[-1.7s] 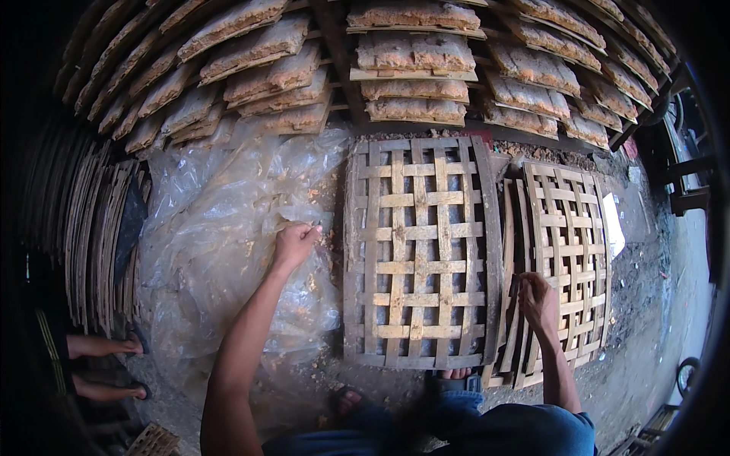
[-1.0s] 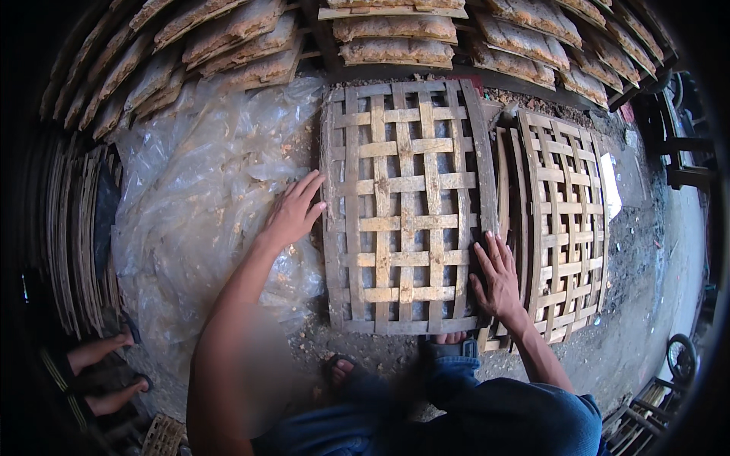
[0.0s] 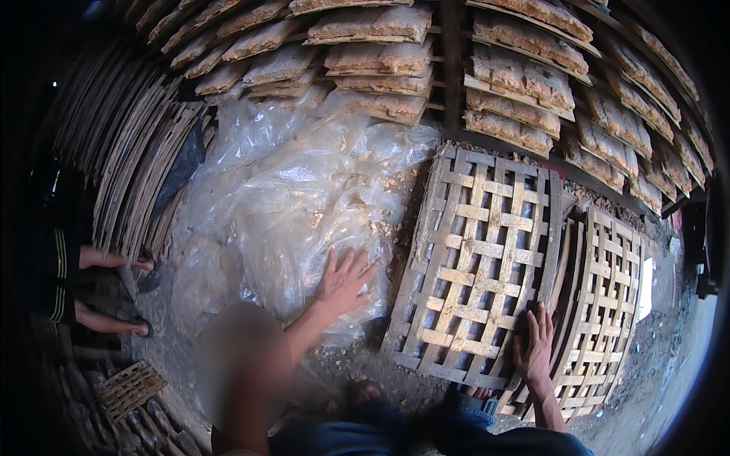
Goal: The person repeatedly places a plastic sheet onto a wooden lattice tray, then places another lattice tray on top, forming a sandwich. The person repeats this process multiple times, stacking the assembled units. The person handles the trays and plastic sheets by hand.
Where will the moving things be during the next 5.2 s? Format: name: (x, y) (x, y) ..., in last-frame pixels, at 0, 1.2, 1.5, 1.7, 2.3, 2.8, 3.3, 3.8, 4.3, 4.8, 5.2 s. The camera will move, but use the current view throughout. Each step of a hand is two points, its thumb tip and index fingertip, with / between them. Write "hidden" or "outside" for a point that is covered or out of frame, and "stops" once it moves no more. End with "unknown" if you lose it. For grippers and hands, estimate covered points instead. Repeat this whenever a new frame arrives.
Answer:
translucent plastic sheet: hidden hidden hidden hidden (278, 348) (274, 349) (268, 356) (269, 355) (204, 305) (105, 316) (193, 330)
left hand: (366, 295)/(375, 264) (322, 307)/(330, 286) (314, 317)/(312, 297) (298, 310)/(295, 293) (267, 316)/(255, 304) (250, 319)/(246, 316) (270, 324)/(259, 307) (252, 317)/(253, 313) (114, 294)/(111, 286) unknown
right hand: (521, 341)/(531, 312) (527, 347)/(537, 317) (528, 343)/(539, 314) (528, 342)/(537, 313) (527, 339)/(536, 313) (532, 341)/(538, 309) (530, 338)/(535, 304) (527, 347)/(532, 313) (519, 321)/(518, 277) (470, 296)/(455, 231) (231, 251)/(223, 156)

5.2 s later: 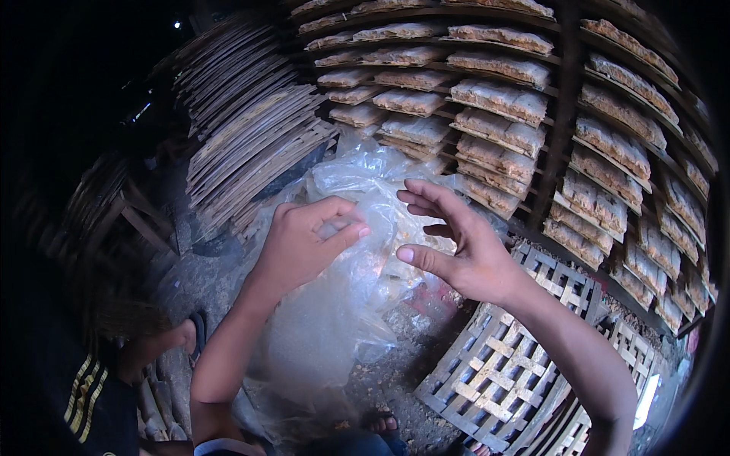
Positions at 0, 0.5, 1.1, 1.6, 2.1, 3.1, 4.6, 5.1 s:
translucent plastic sheet: (322, 302) (350, 310) (305, 291) (310, 294) (333, 301) (410, 273) (387, 290) (381, 283)
left hand: (359, 228)/(353, 216) (365, 255)/(362, 243) (271, 227)/(265, 218) (278, 231)/(271, 223) (312, 253)/(306, 238) (341, 316)/(329, 305) (331, 291)/(330, 284) (350, 302)/(346, 293)
right hand: (401, 258)/(409, 195) (379, 275)/(373, 277) (339, 313)/(332, 300) (340, 313)/(331, 300) (364, 284)/(361, 242) (486, 175)/(479, 173) (449, 262)/(451, 215) (403, 268)/(400, 265)

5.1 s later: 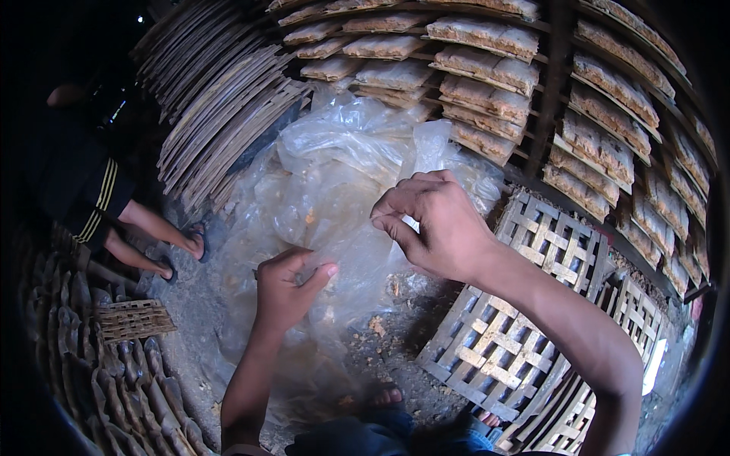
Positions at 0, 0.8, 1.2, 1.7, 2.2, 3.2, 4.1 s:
translucent plastic sheet: (365, 245) (385, 234) (405, 212) (421, 167) (407, 209) (575, 177) (582, 349)
left hand: (334, 269)/(329, 259) (347, 280)/(342, 270) (327, 279)/(322, 271) (355, 244)/(343, 230) (384, 237)/(361, 207) (340, 298)/(339, 282) (390, 306)/(395, 289)
right hand: (388, 225)/(384, 222) (413, 184)/(415, 180) (463, 144)/(467, 145) (391, 238)/(373, 187) (424, 192)/(432, 190) unknown

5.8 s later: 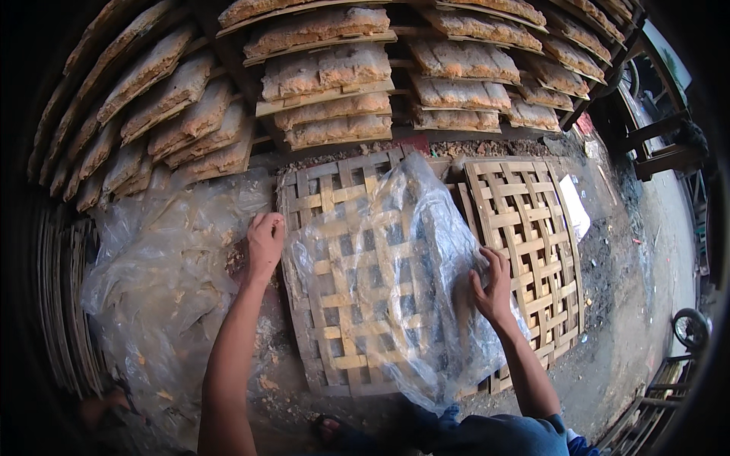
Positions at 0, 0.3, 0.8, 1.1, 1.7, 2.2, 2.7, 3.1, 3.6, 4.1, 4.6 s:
translucent plastic sheet: (405, 279) (405, 276) (397, 270) (399, 273) (374, 269) (363, 266) stops
woven wooden lattice tray: (527, 256) (527, 256) (527, 256) (527, 256) (527, 256) (527, 256) (527, 256) (527, 256) (526, 260) (546, 240) (641, 215)
left hand: (282, 224)/(282, 219) (232, 250)/(228, 247) (294, 251)/(275, 256) (293, 250)/(275, 255) (266, 205)/(264, 211) (262, 171)/(256, 166) (280, 255)/(257, 230) (291, 278)/(266, 245) (270, 295)/(259, 269) (270, 298)/(261, 272) (258, 293)/(248, 269)
right hand: (474, 275)/(484, 250) (461, 244)/(473, 221) (446, 237)/(454, 227) (447, 241)/(455, 224) (450, 237)/(454, 229) (445, 249)/(452, 243) (449, 284)/(455, 275) (458, 288)/(470, 269) (489, 281)/(500, 275) (535, 252)/(544, 249) (687, 224)/(686, 223)

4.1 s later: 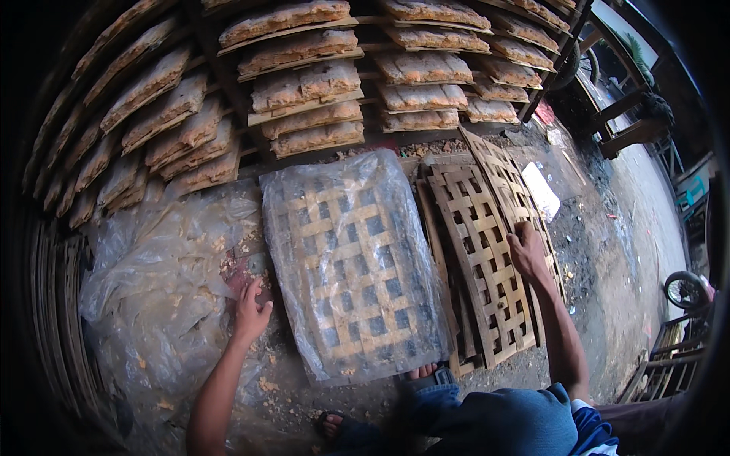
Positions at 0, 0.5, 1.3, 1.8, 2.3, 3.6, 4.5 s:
woven wooden lattice tray: (516, 222) (601, 184) (448, 220) (401, 284) (356, 278) (349, 266) (352, 262)
left hand: (265, 304)/(255, 278) (254, 299)/(243, 278) (282, 278)/(285, 276) (313, 284)/(318, 282) (282, 267)/(277, 277) (281, 228)/(274, 225) (334, 188)/(326, 175)
right hand: (506, 234)/(515, 231) (646, 179)/(644, 179) (544, 191)/(530, 189) (487, 250)/(471, 249) (428, 250)/(426, 250) (426, 272)/(421, 248) (425, 276)/(419, 252)

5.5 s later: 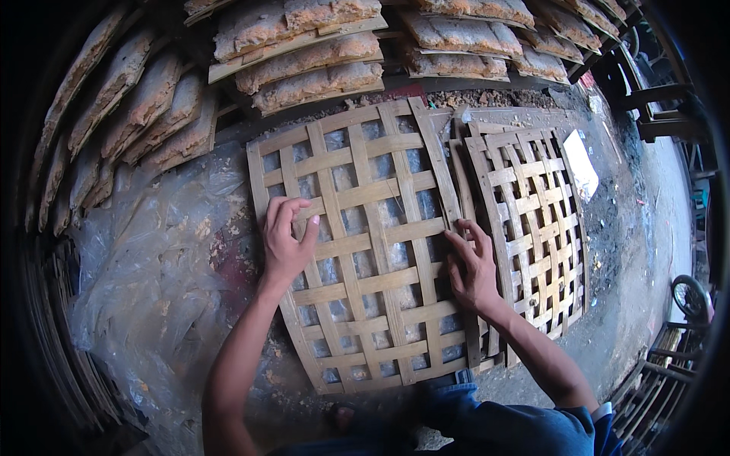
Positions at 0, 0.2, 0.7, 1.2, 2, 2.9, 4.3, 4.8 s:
woven wooden lattice tray: (365, 245) (365, 250) (365, 250) (368, 249) (367, 263) stops
translucent plastic sheet: hidden hidden hidden hidden (162, 346) (167, 371) (173, 418) (142, 401)
left hand: (308, 215)/(300, 203) (235, 219)/(234, 217) (258, 264)/(250, 254) (307, 281)/(282, 259) (146, 338)/(144, 336) (143, 429)/(133, 419) (176, 431)/(114, 400) (84, 391)/(72, 364)
right hand: (454, 260)/(449, 232) (455, 255)/(449, 229) (458, 247)/(453, 223) (465, 235)/(473, 209) (462, 237)/(473, 209) (443, 264)/(433, 230) (114, 372)/(97, 374) (104, 395)/(62, 304)

